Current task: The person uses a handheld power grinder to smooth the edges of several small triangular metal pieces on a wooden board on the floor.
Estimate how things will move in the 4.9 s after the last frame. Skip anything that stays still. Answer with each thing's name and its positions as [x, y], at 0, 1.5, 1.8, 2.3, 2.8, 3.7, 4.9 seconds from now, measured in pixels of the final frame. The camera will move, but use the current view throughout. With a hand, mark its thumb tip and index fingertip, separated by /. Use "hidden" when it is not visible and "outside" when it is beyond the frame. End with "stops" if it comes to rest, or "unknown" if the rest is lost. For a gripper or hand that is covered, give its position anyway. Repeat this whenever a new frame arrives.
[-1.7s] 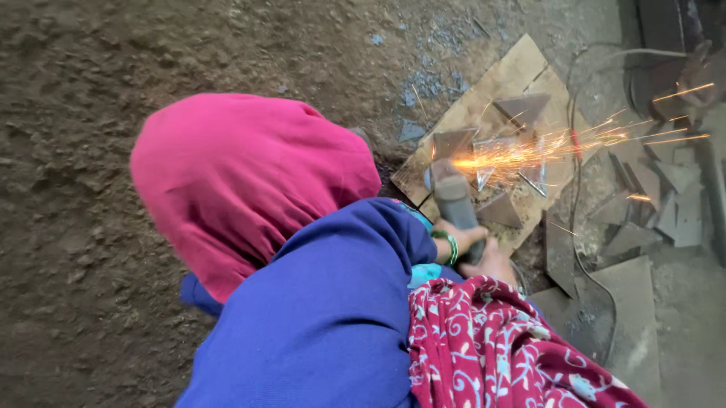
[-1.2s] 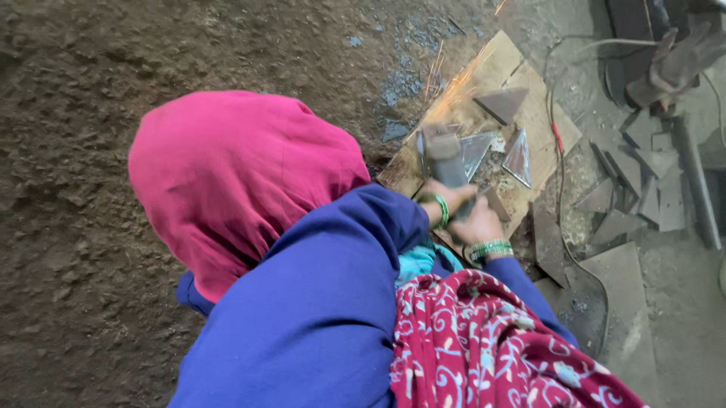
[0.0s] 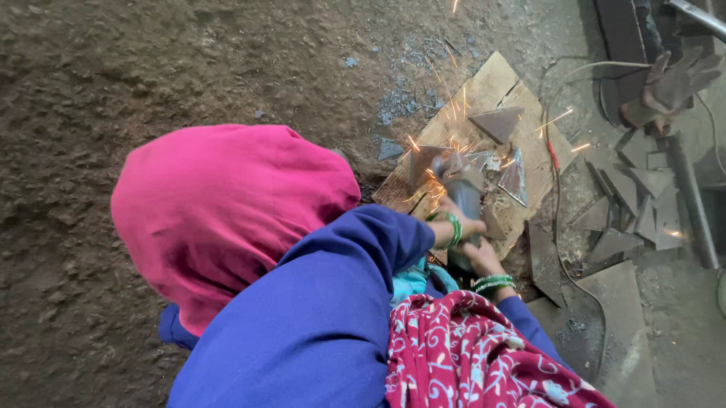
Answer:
grey handheld angle grinder: [463, 204] [453, 204] [465, 189] [451, 206] [449, 213] [452, 174] [463, 181]
left hand: [486, 228]/[449, 206] [473, 236]/[436, 210] [485, 211]/[442, 184] [475, 235]/[430, 210] [471, 243]/[435, 227] [472, 189]/[438, 180] [484, 204]/[446, 186]
right hand: [457, 246]/[461, 237] [455, 256]/[455, 246] [458, 234]/[456, 226] [449, 260]/[460, 236] [447, 270]/[465, 241] [446, 223]/[476, 202] [452, 227]/[460, 212]

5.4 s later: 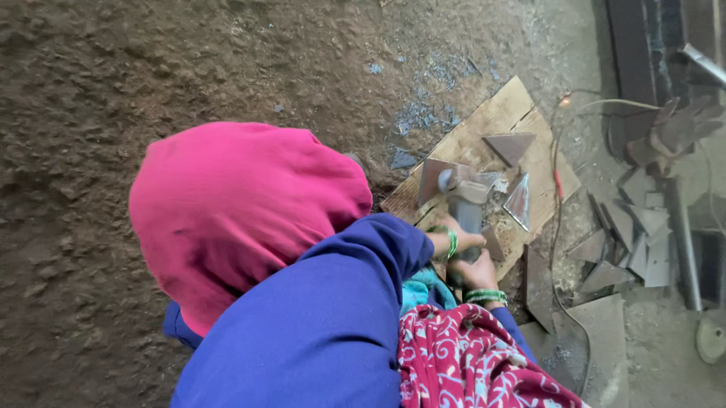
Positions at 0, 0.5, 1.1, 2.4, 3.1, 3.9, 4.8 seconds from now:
grey handheld angle grinder: [467, 215] [466, 218] [476, 213] [454, 228] [469, 225] [471, 215] [454, 240]
left hand: [483, 241]/[437, 208] [480, 245]/[441, 221] [490, 239]/[454, 218] [475, 250]/[442, 237] [488, 253]/[454, 242] [488, 241]/[462, 234] [477, 269]/[434, 243]
right hand: [450, 261]/[462, 251] [449, 263]/[472, 252] [453, 257]/[472, 247] [448, 273]/[478, 257] [458, 274]/[489, 258] [457, 262]/[487, 250] [455, 288]/[458, 277]

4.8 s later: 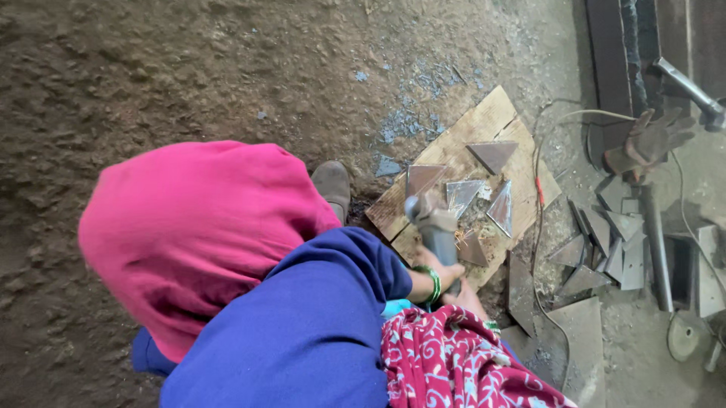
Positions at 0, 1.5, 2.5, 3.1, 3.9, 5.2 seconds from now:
grey handheld angle grinder: [440, 240] [446, 216] [441, 232] [440, 219] [437, 244] [436, 245]
left hand: [462, 268]/[420, 243] [471, 246]/[437, 228] [461, 261]/[420, 235] [462, 244]/[421, 224] [456, 273]/[420, 255] [456, 274]/[419, 252]
right hand: [441, 287]/[443, 276] [449, 263]/[443, 262] [443, 286]/[453, 270] [433, 269]/[458, 248] [435, 289]/[457, 267] [438, 293]/[456, 272]

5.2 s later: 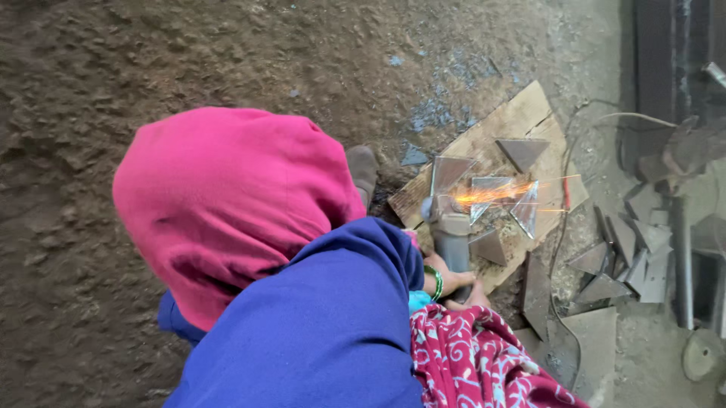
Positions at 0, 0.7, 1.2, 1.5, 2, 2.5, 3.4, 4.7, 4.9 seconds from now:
grey handheld angle grinder: [453, 246] [452, 239] [453, 239] [481, 210] [461, 225] [454, 228] [478, 203] [459, 203] [482, 205]
left hand: [472, 277]/[434, 251] [476, 264]/[441, 238] [468, 274]/[432, 251] [493, 240]/[456, 208] [477, 257]/[441, 232] [470, 255]/[435, 232] [495, 230]/[458, 210] [483, 230]/[440, 217] [499, 233]/[454, 204]
right hand: [450, 294]/[470, 275] [448, 287]/[459, 269] [446, 294]/[459, 271] [464, 254]/[473, 235] [451, 277]/[467, 256] [445, 281]/[467, 261] [459, 244]/[490, 230] [463, 258]/[479, 236] [469, 251]/[479, 234]

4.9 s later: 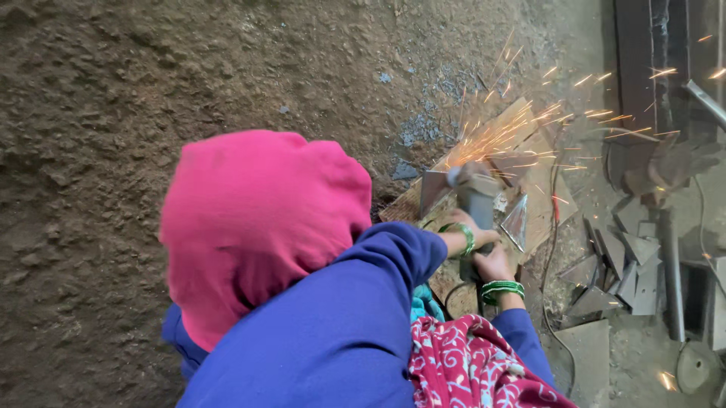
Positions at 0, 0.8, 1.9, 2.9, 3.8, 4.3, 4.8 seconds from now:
grey handheld angle grinder: [478, 211] [472, 218] [452, 246] [445, 221] [444, 263] [454, 232] [473, 216]
left hand: [495, 239]/[450, 210] [484, 251]/[451, 214] [476, 304]/[443, 269] [469, 250]/[434, 235] [470, 296]/[434, 275] [474, 259]/[431, 232] [485, 242]/[448, 217]
right hand: [466, 256]/[476, 240] [463, 258]/[463, 252] [455, 295]/[452, 289] [443, 273]/[474, 255] [447, 309]/[469, 287] [443, 281]/[467, 262] [457, 260]/[471, 242]

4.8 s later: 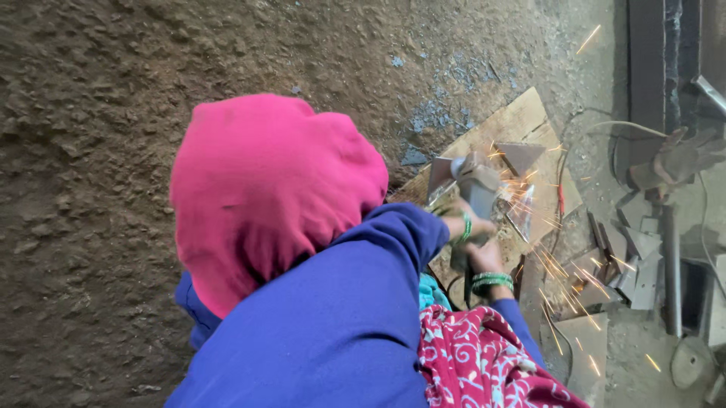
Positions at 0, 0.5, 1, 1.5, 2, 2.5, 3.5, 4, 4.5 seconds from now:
grey handheld angle grinder: [479, 205] [483, 210] [473, 217] [455, 215] [448, 216] [453, 219] [460, 217] [467, 216] [471, 210]
left hand: [491, 232]/[454, 206] [496, 241]/[460, 207] [488, 249]/[445, 212] [475, 243]/[438, 221] [469, 244]/[428, 220] [475, 248]/[441, 224] [485, 241]/[453, 225] [489, 239]/[451, 220] [489, 235]/[462, 224]
right hand: [460, 249]/[475, 232] [465, 251]/[481, 234] [453, 264]/[472, 245] [446, 265]/[473, 245] [440, 267]/[464, 254] [444, 265]/[473, 252] [449, 262]/[484, 249] [454, 264]/[486, 246] [453, 255]/[486, 246]

